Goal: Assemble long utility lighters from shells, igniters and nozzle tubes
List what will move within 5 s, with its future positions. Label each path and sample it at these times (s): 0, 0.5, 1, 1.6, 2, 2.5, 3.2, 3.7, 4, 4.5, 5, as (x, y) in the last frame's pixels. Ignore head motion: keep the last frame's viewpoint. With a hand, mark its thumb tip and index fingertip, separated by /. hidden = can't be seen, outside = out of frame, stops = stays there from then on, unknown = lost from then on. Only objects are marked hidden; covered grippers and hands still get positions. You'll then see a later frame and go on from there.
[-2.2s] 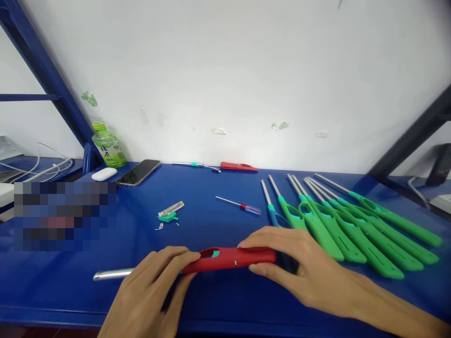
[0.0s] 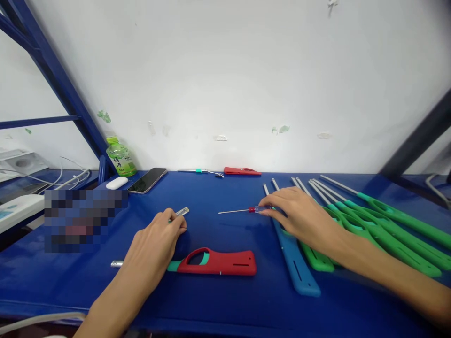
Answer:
red utility lighter: (204, 264) (204, 264) (204, 264) (204, 264) (204, 264) (222, 262) (227, 265) (227, 264) (228, 263) (228, 268) (191, 266)
small screwdriver: (251, 210) (276, 199) (286, 201) (284, 211) (286, 219) (287, 218) (284, 228) (273, 228) (266, 230) (261, 226) (254, 229)
tiny screw: hidden hidden (244, 235) (245, 240) (251, 247) (251, 247) (257, 252) hidden hidden hidden hidden
left hand: (179, 225)/(182, 233) (225, 226)/(233, 221) (239, 237)/(242, 240) (238, 241)/(247, 234) (240, 246)/(252, 236) (242, 247)/(255, 236) (246, 250)/(261, 239) (246, 254)/(257, 244) (248, 262)/(255, 250) (247, 266)/(253, 256) (248, 267)/(255, 255)
right hand: (263, 210)/(260, 208) (281, 183)/(276, 191) (295, 183)/(289, 189) (288, 198)/(282, 201) (290, 211)/(282, 213) (292, 206)/(281, 208) (288, 218)/(271, 218) (276, 218)/(256, 211) (262, 226)/(246, 219) (257, 223)/(240, 211) (262, 217)/(240, 211)

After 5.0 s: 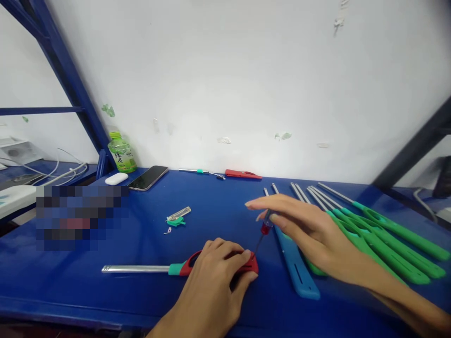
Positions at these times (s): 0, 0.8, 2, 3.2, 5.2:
red utility lighter: (190, 266) (191, 264) (226, 258) (225, 259) (270, 247)
small screwdriver: (265, 229) (264, 238) (267, 228) (263, 230) (237, 219)
right hand: (270, 218)/(249, 211) (270, 228)/(246, 214) (263, 225)/(253, 207) (261, 228)/(244, 205) (242, 175)/(242, 168)

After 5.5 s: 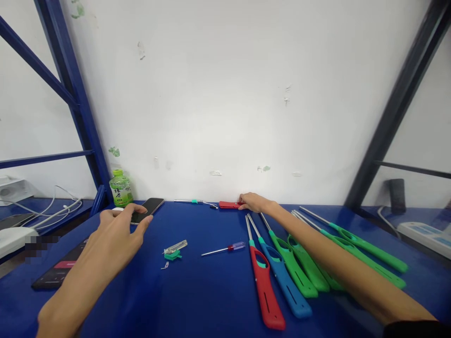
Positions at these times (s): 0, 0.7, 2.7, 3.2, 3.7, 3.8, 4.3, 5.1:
red lighter shell cover: (227, 212) (209, 256) (218, 236) stops
red hollow lighter shell base: (225, 215) (194, 273) (220, 311) (216, 305) (211, 296) (211, 296) (211, 296) (214, 298)
metal nozzle tube with green collar and wires: (196, 202) (196, 202) (196, 202) (195, 201) (201, 230) (197, 258) (182, 283) (160, 286)
left hand: (148, 211)/(144, 213) (188, 252)/(190, 247) (228, 334)/(236, 306) unknown

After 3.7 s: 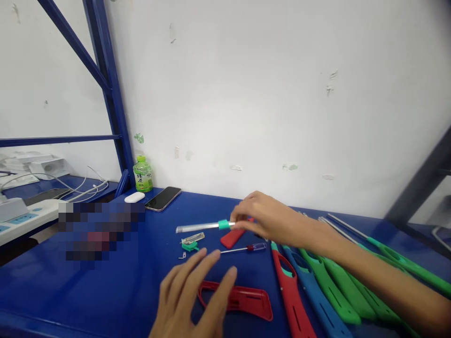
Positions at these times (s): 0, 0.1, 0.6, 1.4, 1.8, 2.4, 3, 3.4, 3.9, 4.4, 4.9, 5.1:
metal nozzle tube with green collar and wires: (223, 224) (220, 253) (203, 277) (180, 277) (190, 291) (183, 292) stops
left hand: (204, 288)/(230, 267) (201, 287)/(221, 262) (190, 286)/(203, 269) (174, 282)/(188, 269) (182, 292)/(198, 280) (173, 289)/(190, 287) (169, 291)/(184, 292) (178, 292)/(197, 275) (197, 297)/(215, 292) (196, 297)/(214, 292) stops
right hand: (230, 228)/(232, 228) (228, 254)/(231, 254) (213, 275)/(216, 275) (256, 315)/(254, 319) (246, 312)/(233, 271) (237, 293)/(225, 293) (243, 296)/(224, 294) (244, 296)/(225, 294) (237, 295)/(224, 281) (246, 292)/(244, 294) (244, 294)/(243, 298) (245, 293)/(243, 299)

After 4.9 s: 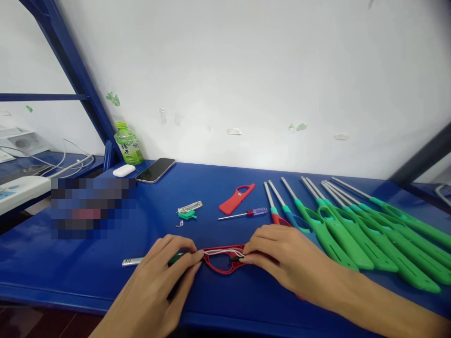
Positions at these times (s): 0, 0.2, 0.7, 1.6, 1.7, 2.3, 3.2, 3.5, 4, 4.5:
metal nozzle tube with green collar and wires: (176, 257) (176, 257) (175, 258) (158, 260) (154, 261) (149, 262) (152, 270) (152, 269) (153, 268) (157, 265)
green plastic trigger: (187, 215) (187, 215) (188, 215) (225, 267) (222, 269) (226, 263) (230, 260) (230, 259) (231, 258) (232, 254)
left hand: (193, 263)/(209, 255) (193, 261)/(209, 254) (184, 213)/(184, 213) (217, 266)/(239, 262) (219, 270)/(236, 263) (200, 258)/(224, 255) (217, 254)/(225, 257) (217, 253)/(224, 256) (219, 252)/(223, 257) (209, 247)/(227, 247)

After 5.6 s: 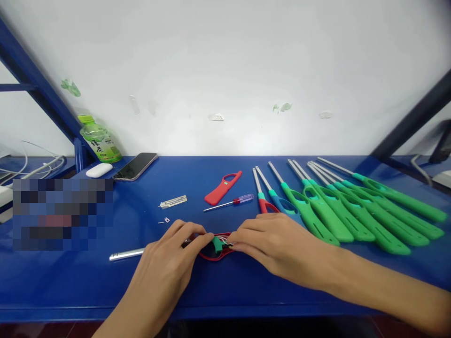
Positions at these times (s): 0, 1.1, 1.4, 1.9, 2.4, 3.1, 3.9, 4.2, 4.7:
metal nozzle tube with green collar and wires: (140, 252) (143, 254) (143, 255) (144, 252) (141, 256) (166, 250) (163, 250) (163, 249) (162, 253)
left hand: (196, 238)/(214, 237) (212, 249)/(218, 241) (210, 249)/(216, 242) (209, 249)/(215, 243) (209, 251)/(215, 245) (176, 249)/(185, 239) (188, 249)/(191, 253) (190, 245)/(191, 255) (156, 216)/(161, 215)
right hand: (234, 244)/(227, 246) (232, 242)/(235, 250) (231, 240)/(233, 247) (228, 247)/(235, 251) (233, 253)/(234, 259) (230, 258)/(224, 238) (230, 253)/(223, 242) (229, 247)/(223, 232) (176, 203)/(178, 194)

